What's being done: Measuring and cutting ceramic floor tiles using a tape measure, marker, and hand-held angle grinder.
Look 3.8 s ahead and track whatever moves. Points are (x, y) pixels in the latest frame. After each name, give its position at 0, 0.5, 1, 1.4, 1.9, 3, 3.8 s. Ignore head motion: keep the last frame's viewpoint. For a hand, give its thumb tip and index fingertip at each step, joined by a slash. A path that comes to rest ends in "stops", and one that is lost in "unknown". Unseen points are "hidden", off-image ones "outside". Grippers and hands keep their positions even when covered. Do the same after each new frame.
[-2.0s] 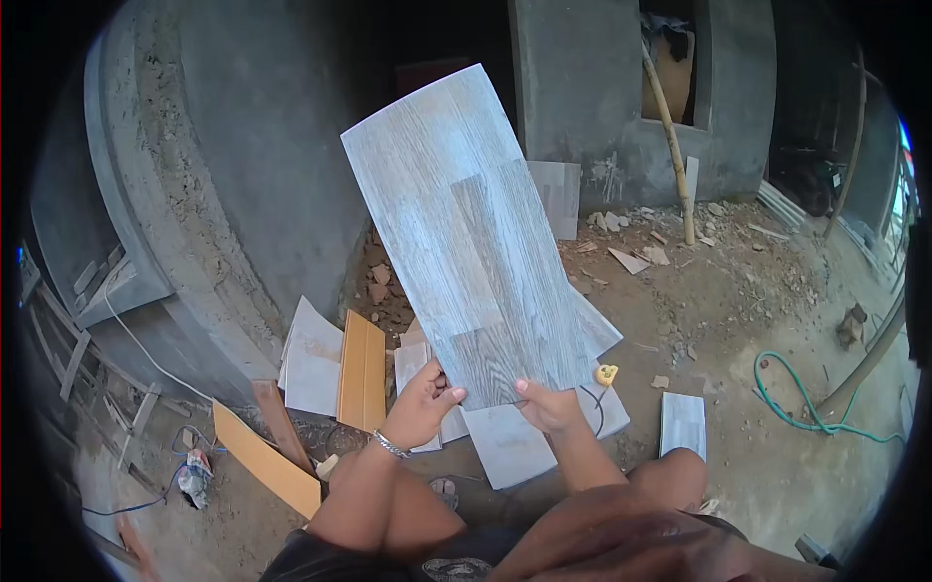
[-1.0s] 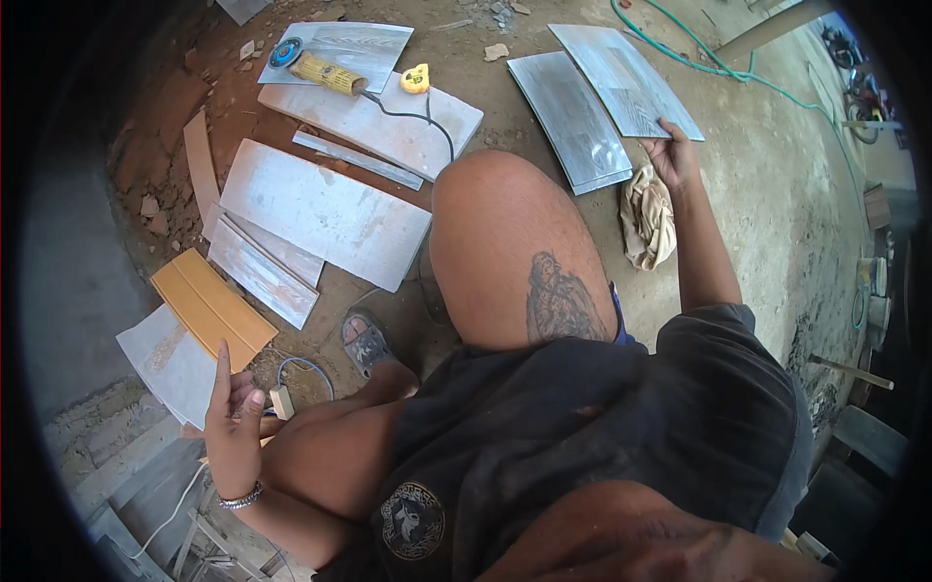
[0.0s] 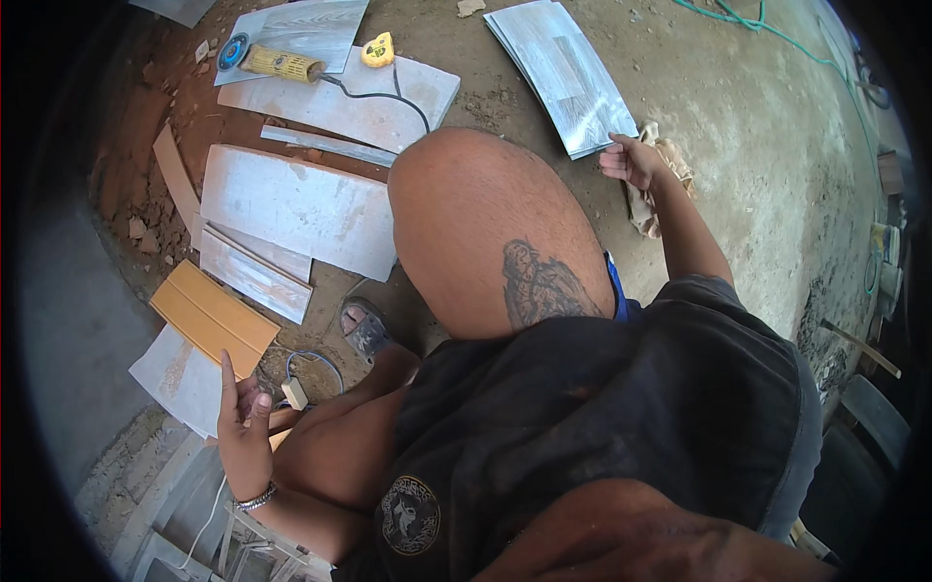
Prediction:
grey wood-grain tile: (565, 76) (565, 69) (524, 71) (508, 65) (557, 74) (508, 51) (508, 51)
stack of grey wood-grain tiles: (530, 87) (505, 81) (461, 51) (451, 55) hidden hidden hidden
yellow angle grinder: (274, 61) (274, 61) (274, 61) (274, 61) (274, 61) (255, 69) (397, 109)
left hand: (262, 393)/(224, 355) (282, 401)/(240, 358) (281, 405)/(242, 372) (285, 415)/(240, 375) (283, 418)/(240, 382) (316, 443)/(264, 369) (280, 420)/(238, 355)
right hand: (610, 132)/(608, 149) (575, 63)/(603, 65) (543, 70)/(564, 65) (527, 74)/(542, 70) (584, 65)/(604, 62) (298, 75)/(317, 46) (386, 33)/(409, 17)

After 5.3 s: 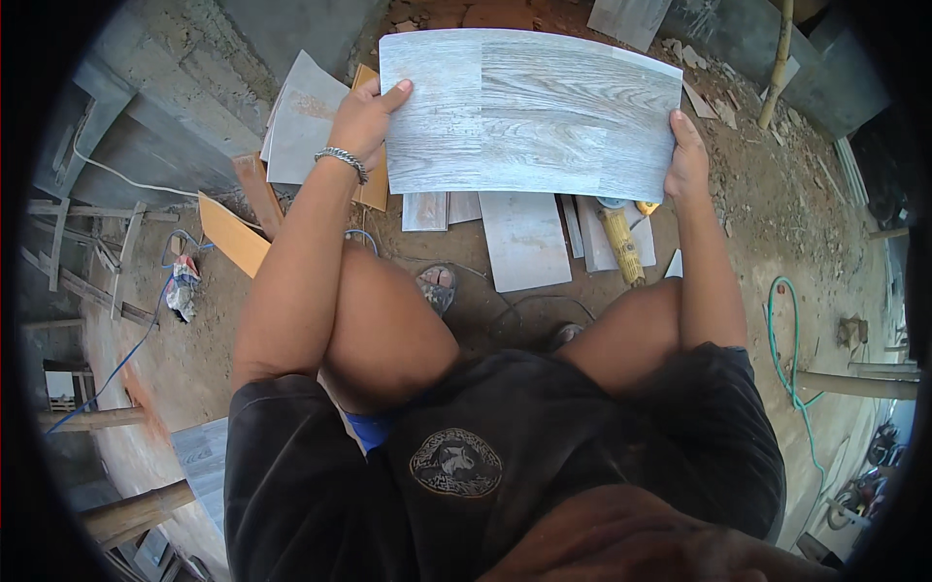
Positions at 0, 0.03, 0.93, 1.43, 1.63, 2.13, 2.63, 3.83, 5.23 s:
grey wood-grain tile: (530, 116) (528, 116) (500, 84) (495, 168) (507, 176) (512, 189) (503, 191) (509, 179) (506, 178)
left hand: (413, 83)/(418, 83) (410, 83)/(415, 83) (282, 48)/(353, 25) (401, 90)/(414, 100) (422, 114)/(438, 114) (460, 138)/(459, 142) (458, 138)/(458, 141) (457, 153)/(464, 180) (530, 269)/(551, 243)
right hand: (673, 112)/(657, 107) (673, 112)/(657, 106) (617, 118)/(597, 121) (540, 217)/(527, 215) (558, 229)/(550, 235) (535, 258)/(528, 273) (535, 233)/(521, 245) (535, 218)/(524, 235) (620, 352)/(624, 347)

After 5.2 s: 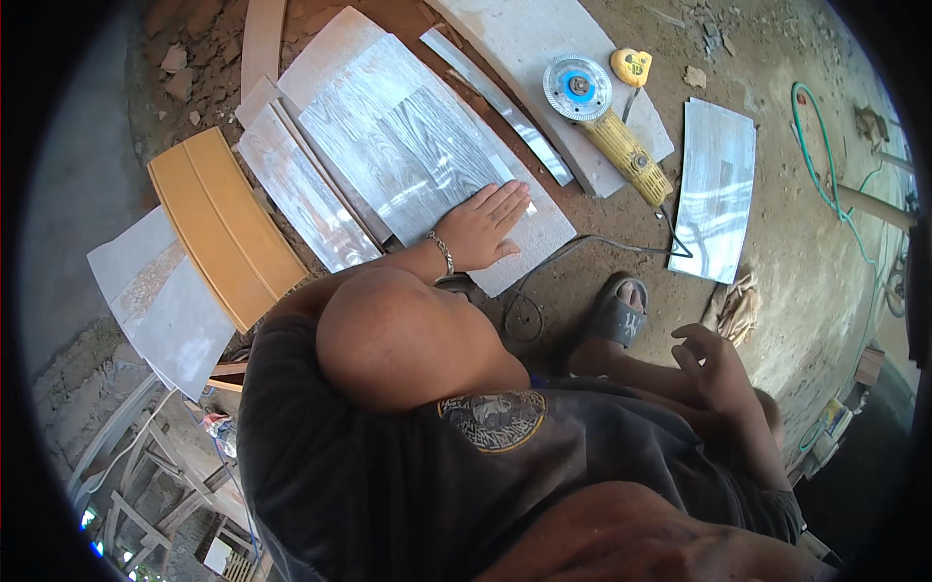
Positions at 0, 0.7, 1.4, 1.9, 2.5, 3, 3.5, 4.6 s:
grey wood-grain tile: (408, 141) (418, 155) (433, 201) stops
yellow tape measure: (631, 65) (631, 65) (505, 121) (499, 219) (557, 181) (551, 183) (543, 188) (539, 191)
black marker with white end: hidden hidden hidden hidden hidden (825, 468) hidden (498, 213)
left hand: (514, 241)/(523, 191) (464, 185)/(464, 145) (385, 204)/(393, 172) (395, 268)/(389, 242) (430, 245)/(429, 245) (410, 253)/(394, 241) (407, 235)/(390, 223) (454, 242)/(451, 241)
right hand: (678, 354)/(680, 335) (698, 215)/(704, 213) (505, 173)/(516, 112) (516, 240)/(500, 198) (616, 217)/(602, 192) (578, 363)/(582, 364) (575, 375)/(587, 374) (484, 208)/(469, 225)

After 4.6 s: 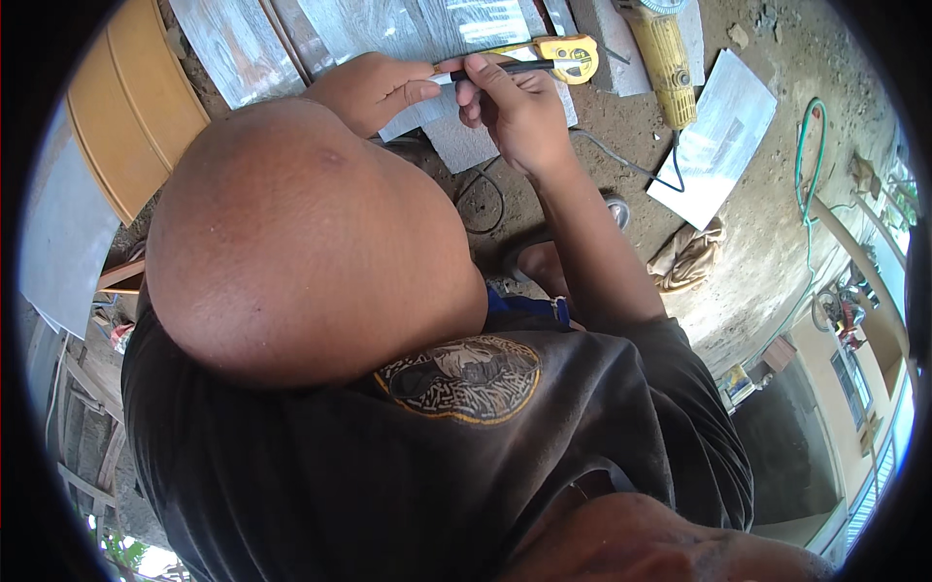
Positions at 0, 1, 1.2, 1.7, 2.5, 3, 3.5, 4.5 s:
yellow tape measure: (569, 58) (566, 53) (559, 35) (567, 53) stops
black marker with white end: (502, 68) (597, 80) (595, 67) (591, 109) (534, 101) (536, 100) (534, 99) (594, 119)
white marker cap: (441, 79) (327, 79) (328, 77) (326, 76) (313, 83) stops
left hand: (431, 92)/(421, 91) (371, 95)/(355, 94) (372, 96)/(354, 96) (372, 99)/(348, 97) (364, 96)/(337, 96) (367, 104)/(339, 105) (367, 103)/(349, 96) (360, 102)/(338, 102)
right hand: (488, 56)/(457, 74) (565, 75)/(580, 40) (569, 51)/(577, 18) (563, 81)/(561, 73) (509, 85)/(524, 79) (509, 82)/(526, 81) (510, 79)/(527, 79) (560, 94)/(580, 89)

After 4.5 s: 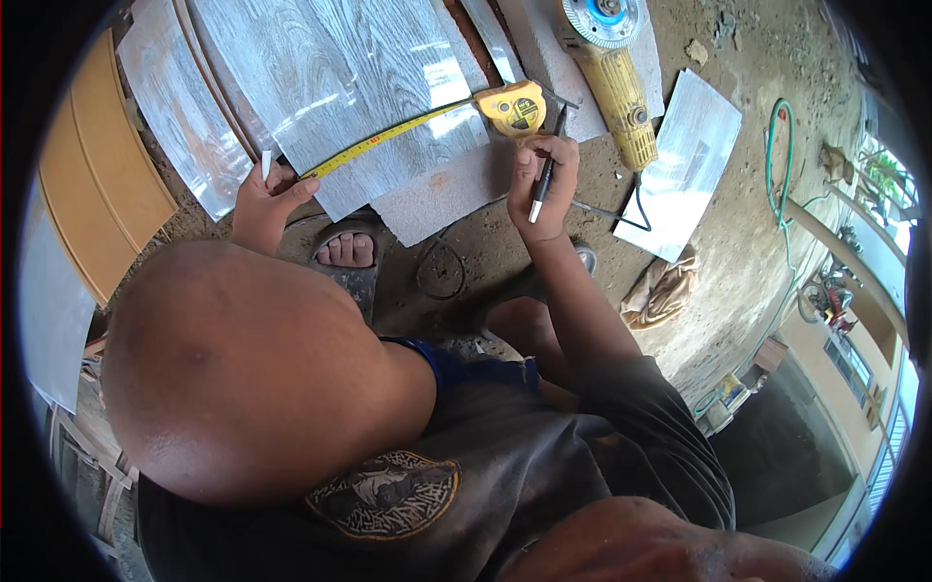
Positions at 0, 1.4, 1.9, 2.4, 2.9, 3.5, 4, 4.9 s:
yellow tape measure: (511, 108) outside outside outside outside outside outside outside
black marker with white end: (546, 175) outside outside outside outside outside outside outside
white marker cap: (266, 164) (182, 86) (210, 58) (240, 4) (168, 35) outside (193, 16) (198, 32)
left hand: (310, 178)/(289, 178) (229, 75)/(211, 88) (262, 61)/(217, 56) (293, 13)/outside (208, 19)/(196, 32) outside (231, 5)/(209, 29) (238, 12)/(221, 21)
right hand: (509, 152)/(529, 144) outside outside (312, 6)/outside outside outside outside outside

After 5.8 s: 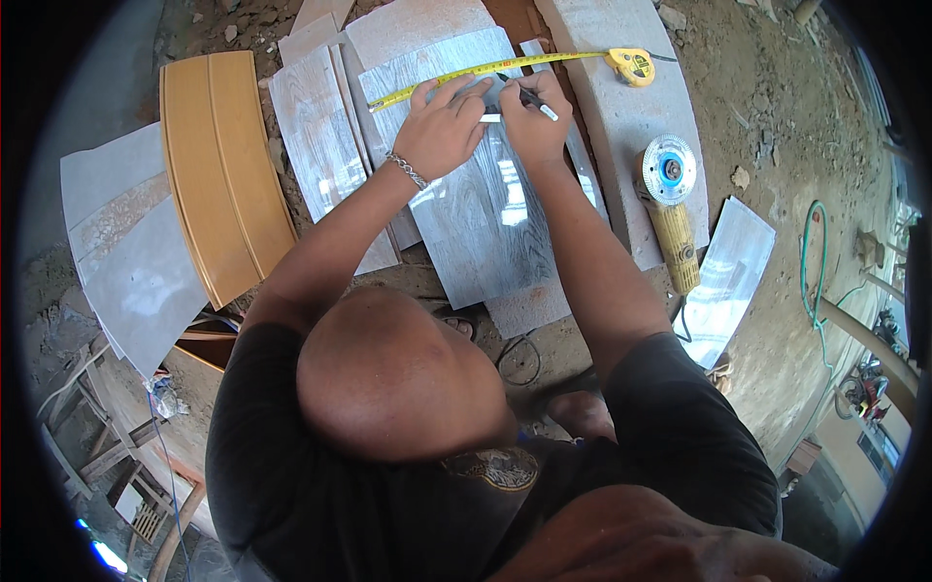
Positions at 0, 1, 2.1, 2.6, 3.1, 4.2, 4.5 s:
yellow tape measure: (631, 65) (631, 65) (631, 65) (631, 65) (633, 65) (592, 161) (596, 333)
black marker with white end: (529, 97) (524, 97) (526, 98) (531, 102) (583, 252) (623, 166) (612, 327)
white marker cap: (491, 118) (490, 111) (488, 112) (475, 99) (345, 100) (265, 139) (350, 171)
left hand: (480, 123)/(475, 110) (479, 120)/(473, 107) (479, 120)/(475, 103) (471, 117)/(461, 94) (377, 101)/(361, 88) (278, 136)/(299, 138) (358, 177)/(358, 167)
right hand: (509, 83)/(518, 88) (507, 83)/(514, 88) (508, 84)/(517, 90) (513, 88)/(522, 95) (560, 229)/(559, 229) (593, 193)/(622, 155) (597, 350)/(614, 322)

